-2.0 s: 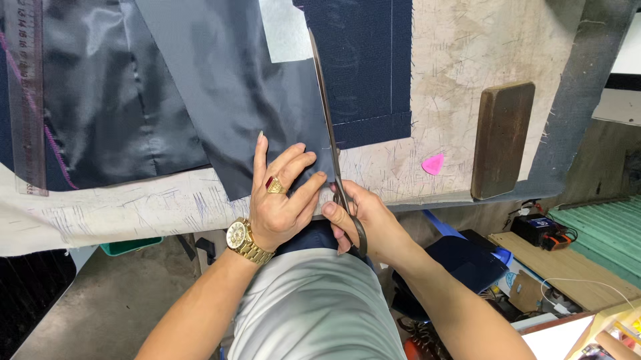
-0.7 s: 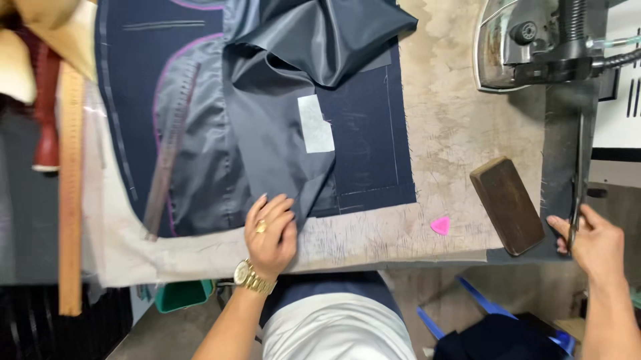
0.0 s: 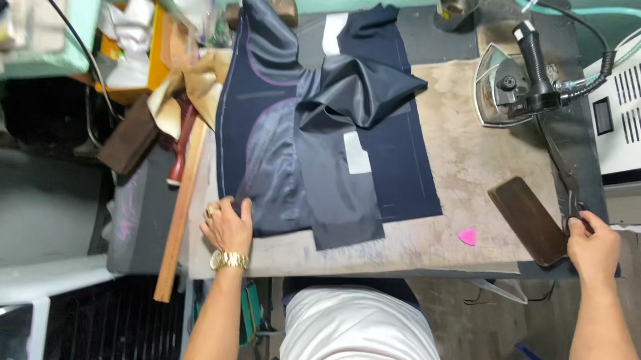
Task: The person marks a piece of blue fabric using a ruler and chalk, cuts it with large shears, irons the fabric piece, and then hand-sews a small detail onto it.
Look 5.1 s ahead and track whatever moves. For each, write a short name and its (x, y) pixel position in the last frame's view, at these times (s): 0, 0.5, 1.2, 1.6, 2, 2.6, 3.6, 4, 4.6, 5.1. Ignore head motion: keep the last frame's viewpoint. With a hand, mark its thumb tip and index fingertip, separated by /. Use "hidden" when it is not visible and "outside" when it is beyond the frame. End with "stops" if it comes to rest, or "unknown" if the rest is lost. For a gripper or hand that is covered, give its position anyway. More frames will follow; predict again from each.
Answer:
gray lining fabric: (335, 160) (335, 160) (334, 127) (282, 20) (302, 179) (311, 176) (306, 175) (301, 183) (303, 177) (303, 177)
navy jacket panel: (386, 150) (386, 150) (362, 82) (364, 8) (354, 108) stops
wooden ruler: (180, 210) (180, 210) (180, 210) (180, 210) (180, 210) (180, 210) (180, 210) (189, 177) (173, 172) (347, 248)
clear plastic ruler: (240, 190) (197, 180) (202, 180) stops
left hand: (248, 202)/(232, 200) (233, 172)/(232, 165) (320, 50)/(333, 48) outside (262, 180)/(249, 163) (293, 180)/(300, 168) (317, 193)/(321, 172) (194, 187)/(190, 182) (178, 226)/(170, 218) (342, 264)/(341, 245)
right hand: (572, 218)/(578, 211) (427, 226)/(451, 223) (359, 131)/(384, 125) (380, 55)/(394, 21) (415, 158)/(436, 144) (365, 189)/(371, 174) (340, 207)/(351, 196) (365, 211)/(374, 203) (478, 239)/(487, 229) (464, 234)/(475, 227)

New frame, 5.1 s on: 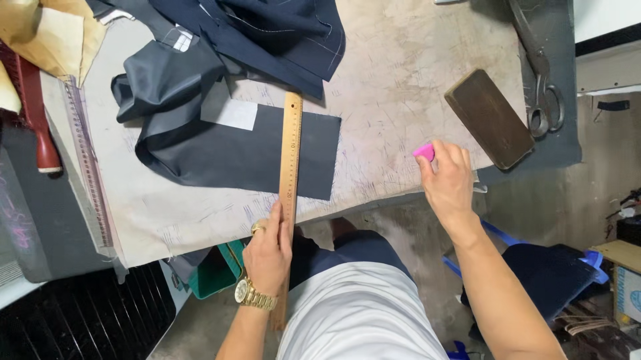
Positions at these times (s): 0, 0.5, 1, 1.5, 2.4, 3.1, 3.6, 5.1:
wooden ruler: (287, 205) (296, 204) (301, 201) (300, 206) (305, 195) (309, 191) stops
pink tailor chalk: (425, 152) (364, 153) (326, 159) (328, 159) (337, 106) (339, 105) (340, 106) (353, 105)
left hand: (285, 224)/(279, 203) (300, 223)/(302, 198) (233, 187)/(226, 164) (307, 248)/(309, 214) (308, 239)/(310, 207) (311, 237)/(313, 206) (311, 238)/(313, 207) (301, 197)/(315, 174)
right hand: (417, 158)/(428, 148) (357, 151)/(360, 150) (319, 158)/(320, 152) (321, 158)/(321, 150) (336, 112)/(332, 94) (339, 111)/(332, 94) (340, 111)/(333, 95) (350, 112)/(348, 100)

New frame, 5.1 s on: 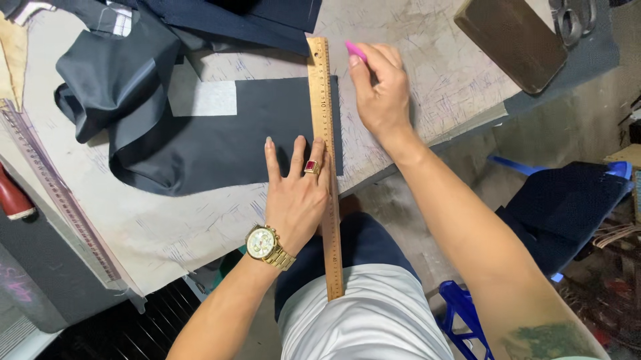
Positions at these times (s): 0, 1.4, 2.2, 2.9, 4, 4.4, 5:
pink tailor chalk: (356, 51) (333, 57) (339, 56) (344, 76) (332, 115) (324, 110) (300, 82)
left hand: (316, 177)/(326, 147) (337, 202)/(328, 159) (335, 196)/(329, 160) (320, 163)/(328, 136) (324, 174)/(327, 139) (305, 122)/(309, 97) (292, 81)/(296, 73)
right hand: (353, 60)/(347, 46) (337, 64)/(324, 53) (343, 62)/(331, 53) (342, 74)/(347, 93) (335, 123)/(327, 120) (325, 117)/(330, 121) (320, 135)/(322, 115)

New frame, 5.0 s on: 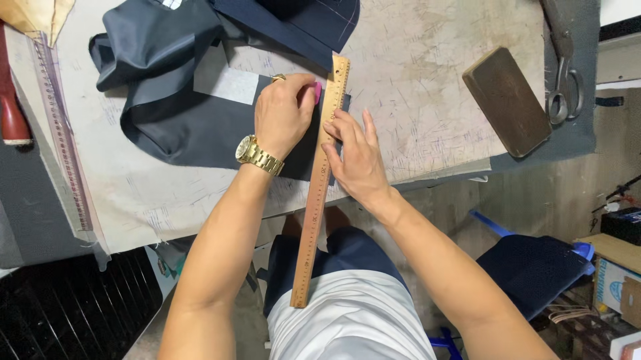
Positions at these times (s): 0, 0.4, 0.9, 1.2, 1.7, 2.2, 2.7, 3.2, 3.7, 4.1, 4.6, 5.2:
wooden ruler: (319, 182) (318, 182) (321, 183) (335, 161) (302, 204) (293, 197) (302, 190) (303, 188) stops
pink tailor chalk: (317, 92) (317, 107) (302, 203) (316, 208) (372, 189) (386, 146) (375, 131) (369, 132) (372, 128) (372, 127) (351, 105) (343, 106)
left hand: (310, 89)/(316, 83) (312, 107)/(318, 102) (295, 204)/(303, 196) (310, 215)/(313, 205) (289, 261)/(288, 250) (292, 242)/(283, 218) (293, 234)/(290, 206) (292, 235)/(290, 206) (291, 231)/(289, 203) stops
right hand: (322, 144)/(329, 126) (323, 144)/(327, 127) (323, 148)/(325, 130) (310, 215)/(309, 203) (381, 192)/(372, 188) (383, 151)/(379, 149) (375, 134)/(368, 133) (369, 134)/(362, 139) (372, 128)/(367, 132) (372, 128)/(366, 132) (346, 108)/(340, 116) (330, 109)/(328, 125)

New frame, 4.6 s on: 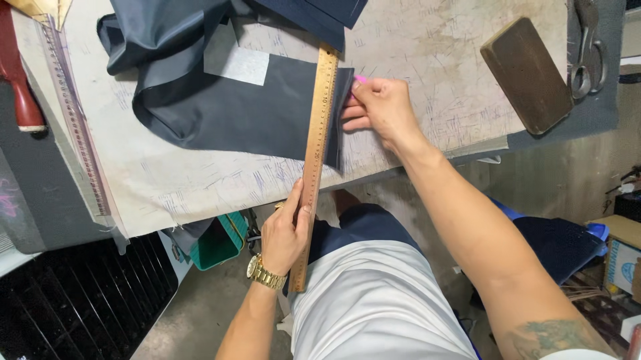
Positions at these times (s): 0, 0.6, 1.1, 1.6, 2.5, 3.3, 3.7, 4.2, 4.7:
large tailor shears: (586, 40) (586, 40) (586, 40) (586, 40) (623, 16) (371, 243) (348, 219) (336, 203) (337, 206)
wooden ruler: (312, 168) (313, 168) (314, 172) (288, 167) (98, 137) stops
pink tailor chalk: (361, 81) (353, 82) (329, 192) (437, 111) stops
left hand: (304, 210)/(301, 181) (304, 210)/(300, 180) (305, 210)/(302, 181) (276, 227)/(273, 211) (351, 153)/(336, 159) (306, 126)/(308, 96) (299, 121)/(302, 95) stops
right hand: (356, 83)/(350, 93) (340, 85)/(337, 102) (327, 197)/(330, 214) (490, 88)/(488, 98) (613, 73)/(629, 31) (358, 285)/(360, 291) (331, 266)/(335, 256) (316, 250)/(321, 245) (315, 254)/(320, 248)

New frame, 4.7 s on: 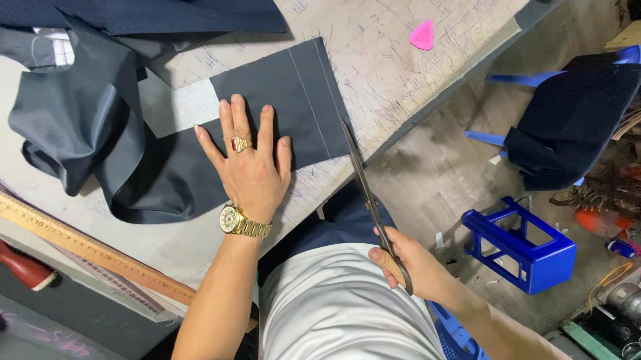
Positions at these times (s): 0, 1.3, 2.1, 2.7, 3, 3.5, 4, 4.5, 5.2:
large tailor shears: (372, 204) (362, 168) (358, 157) (359, 147) (426, 186) (606, 87) outside outside hidden
dark wooden block: outside outside outside outside outside outside outside outside (238, 149)
left hand: (282, 134)/(270, 108) (282, 134)/(271, 107) (282, 133)/(271, 106) (285, 135)/(273, 107) (314, 154)/(323, 142) (407, 175)/(409, 163) outside (403, 20)/outside (267, 155)/(224, 160)
right hand: (370, 252)/(369, 239) (357, 216)/(359, 213) (350, 206)/(356, 194) (352, 193)/(351, 192) (410, 222)/(404, 218) (529, 126)/(533, 150) outside (461, 58)/(453, 46) outside

